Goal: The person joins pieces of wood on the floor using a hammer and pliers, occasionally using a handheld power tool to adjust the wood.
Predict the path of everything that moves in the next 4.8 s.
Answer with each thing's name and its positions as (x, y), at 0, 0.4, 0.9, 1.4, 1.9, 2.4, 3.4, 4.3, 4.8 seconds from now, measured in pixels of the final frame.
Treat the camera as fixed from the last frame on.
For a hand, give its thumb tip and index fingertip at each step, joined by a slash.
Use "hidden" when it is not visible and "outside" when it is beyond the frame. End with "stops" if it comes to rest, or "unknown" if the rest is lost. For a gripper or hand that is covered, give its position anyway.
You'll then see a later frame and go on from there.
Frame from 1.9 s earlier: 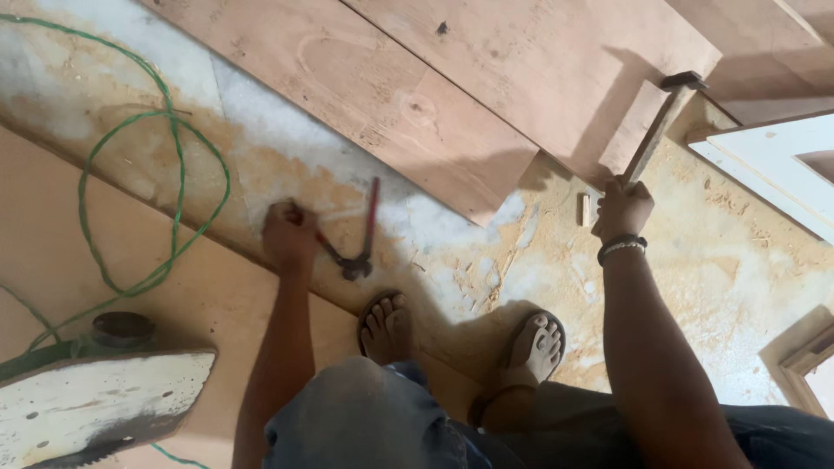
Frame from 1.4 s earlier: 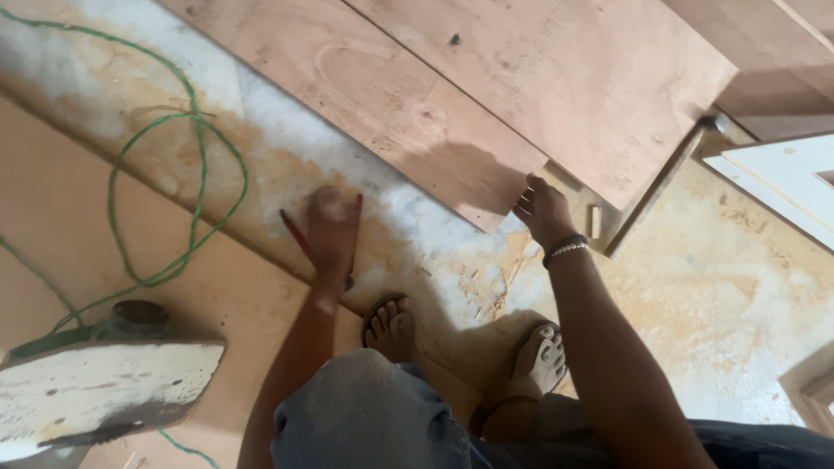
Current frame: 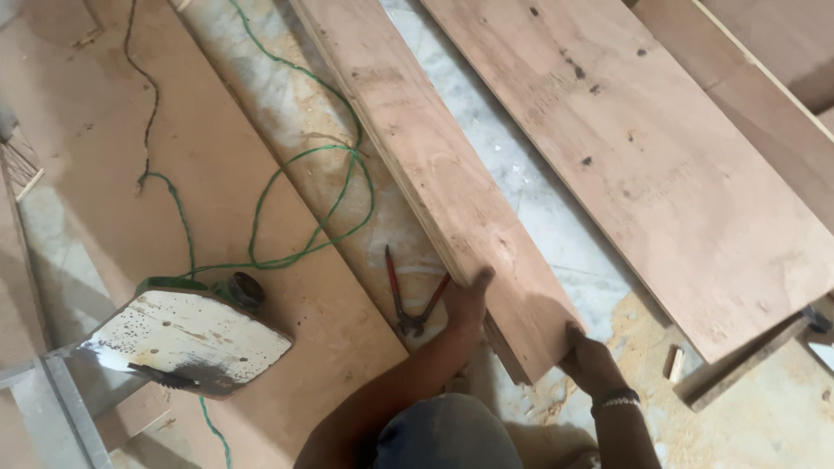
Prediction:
hammer with wooden handle: (756, 354) (756, 354) (756, 354) (756, 354) (756, 354) (756, 354) (756, 354) (756, 354) (734, 354)
narrow layered plywood plank: (437, 176) (462, 162) (467, 163) (449, 152) (443, 145) (417, 160) (434, 148) (426, 252) (467, 272)
left hand: (489, 271)/(478, 266) (544, 264)/(502, 238) (548, 273)/(489, 234) (540, 260)/(519, 237) (523, 228)/(475, 216) (464, 226)/(445, 229) (458, 215)/(460, 223) (440, 285)/(420, 275) (443, 356)/(415, 339)
right hand: (574, 326)/(559, 333) (559, 357)/(568, 320) (577, 324)/(577, 328) (534, 316)/(552, 275) (523, 311)/(543, 272) (571, 308)/(563, 311) (564, 296)/(544, 307) (666, 342)/(684, 351) (708, 359)/(734, 360)

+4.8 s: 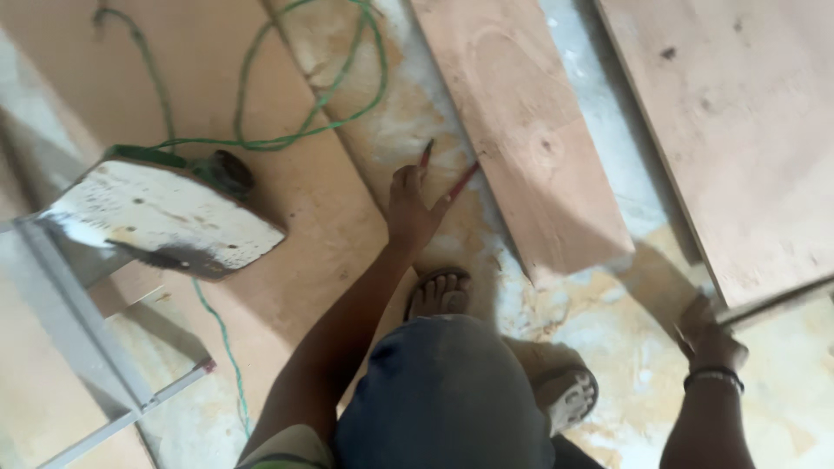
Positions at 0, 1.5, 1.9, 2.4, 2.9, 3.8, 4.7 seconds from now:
hammer with wooden handle: (775, 306) outside outside outside (771, 369) (597, 191) (659, 215)
narrow layered plywood plank: (515, 117) (658, 170) (679, 152) (614, 115) (558, 168) stops
left hand: (445, 196)/(423, 167) (576, 309)/(621, 254) (591, 251)/(586, 198) (513, 189)/(529, 192) (497, 248)/(485, 217) (376, 108)/(377, 108) (399, 149)/(391, 126)
right hand: (683, 308)/(705, 317) (658, 325)/(651, 319) (645, 353)/(636, 340) (671, 324)/(663, 318) (750, 330)/(699, 328) (543, 285)/(547, 289) (566, 269)/(569, 275)

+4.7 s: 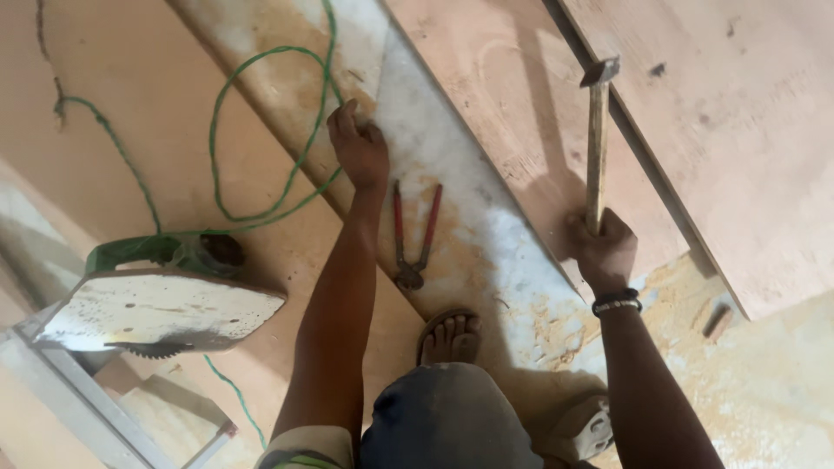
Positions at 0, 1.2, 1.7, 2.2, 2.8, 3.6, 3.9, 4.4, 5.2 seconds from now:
hammer with wooden handle: (597, 154) (593, 194) (591, 202) (562, 234) (534, 224) (595, 276) (583, 276) (569, 316) (569, 316)
narrow layered plywood plank: (534, 124) (534, 124) (459, 136) (464, 132) (461, 126) (738, 231) (691, 253) (675, 247) (633, 231)
left hand: (369, 123)/(354, 100) (500, 204)/(499, 200) (489, 172)/(500, 163) (518, 154)/(520, 148) (514, 160)/(516, 156) (564, 308)/(601, 252) (555, 289)/(581, 245) (517, 355)/(543, 320) (511, 326)/(530, 284)
right hand: (573, 216)/(577, 221) (572, 257)/(588, 256) (553, 278)/(572, 267) (537, 290)/(540, 274) (520, 282)/(531, 264) (632, 341)/(640, 338) (622, 326)/(636, 326) (568, 243)/(525, 235) (626, 304)/(613, 310)

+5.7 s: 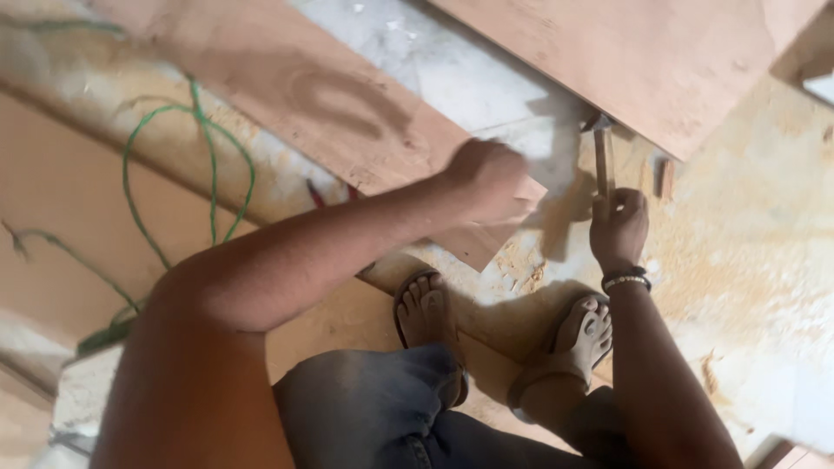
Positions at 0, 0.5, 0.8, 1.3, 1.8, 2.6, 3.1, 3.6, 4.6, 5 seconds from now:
hammer with wooden handle: (602, 179) (615, 205) (627, 196) (618, 207) (611, 226) (615, 245) (581, 233) (487, 193) (638, 235) (621, 307)
red-handled pliers: (332, 202) (332, 202) (332, 202) (363, 204) (362, 225) (366, 301) stops
narrow layered plywood plank: (319, 104) (354, 144) (325, 198) (312, 217) (312, 217) (312, 217) (312, 217) (311, 198) (506, 215) (456, 211)
left hand: (525, 209)/(502, 177) (470, 220)/(464, 226) (470, 218)/(462, 219) (410, 199)/(391, 186) (418, 225)/(404, 215) (427, 224)/(405, 206) (425, 197)/(403, 190) (426, 193)/(395, 186) (507, 274)/(529, 230) (499, 273)/(474, 242)
right hand: (598, 194)/(613, 195) (589, 209)/(592, 206) (596, 204)/(599, 200) (595, 207)/(591, 217) (590, 235)/(585, 241) (593, 247)/(589, 239) (567, 256)/(560, 247) (482, 244)/(482, 235) (615, 261)/(641, 257) (543, 222)/(491, 214)

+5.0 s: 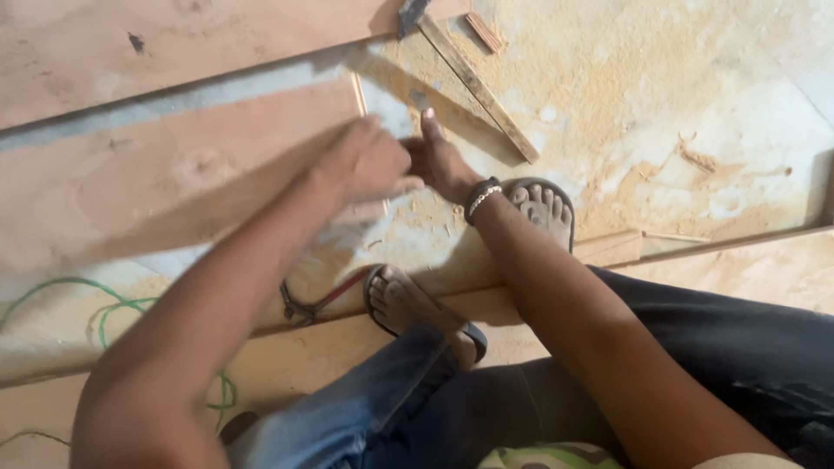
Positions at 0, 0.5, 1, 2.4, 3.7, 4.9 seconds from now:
hammer with wooden handle: (472, 81) (472, 81) (472, 81) (472, 81) (397, 189) (386, 115)
narrow layered plywood plank: (182, 182) (198, 200) (211, 212) (232, 207) (241, 275) (225, 284)
left hand: (414, 195)/(369, 186) (421, 246)/(410, 252) (417, 269)/(415, 262) (381, 203)/(377, 210) (382, 245)/(362, 258) (374, 234)/(357, 243)
right hand: (429, 113)/(390, 146) (430, 122)/(365, 166) (382, 145)/(347, 171) (410, 166)/(398, 149) (396, 256)/(399, 240) (398, 185)/(407, 188)

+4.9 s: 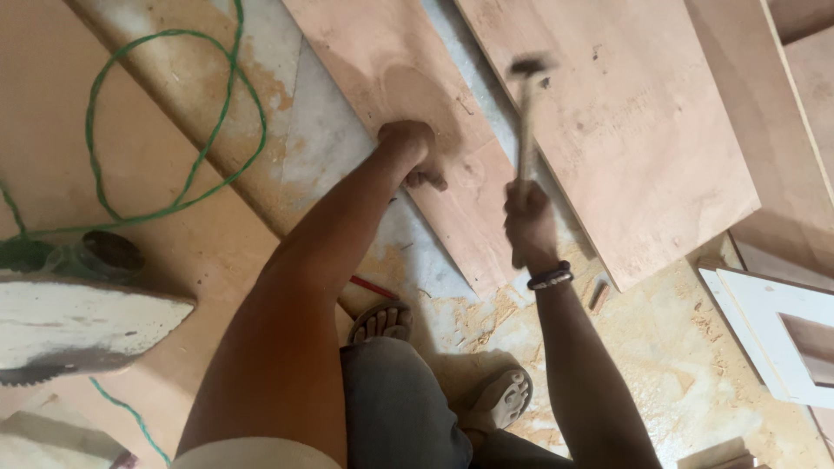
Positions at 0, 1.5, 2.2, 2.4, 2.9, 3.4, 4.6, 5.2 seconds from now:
hammer with wooden handle: (525, 150) (516, 159) (521, 137) (536, 132) (510, 180) (515, 181) (563, 95) outside
narrow layered plywood plank: (410, 111) (408, 83) (398, 81) (397, 99) (440, 141) stops
left hand: (441, 193)/(415, 183) (449, 176)/(421, 167) (438, 192)/(414, 180) (442, 189)/(414, 182) (461, 169)/(436, 148) (420, 254)/(413, 251) (346, 113)/(346, 103) outside
right hand: (512, 192)/(508, 199) (507, 184)/(510, 197) (504, 177)/(504, 187) (523, 181)/(520, 206) (498, 205)/(492, 213) (499, 202)/(496, 220) (574, 157)/(572, 151) (477, 36)/(466, 23)

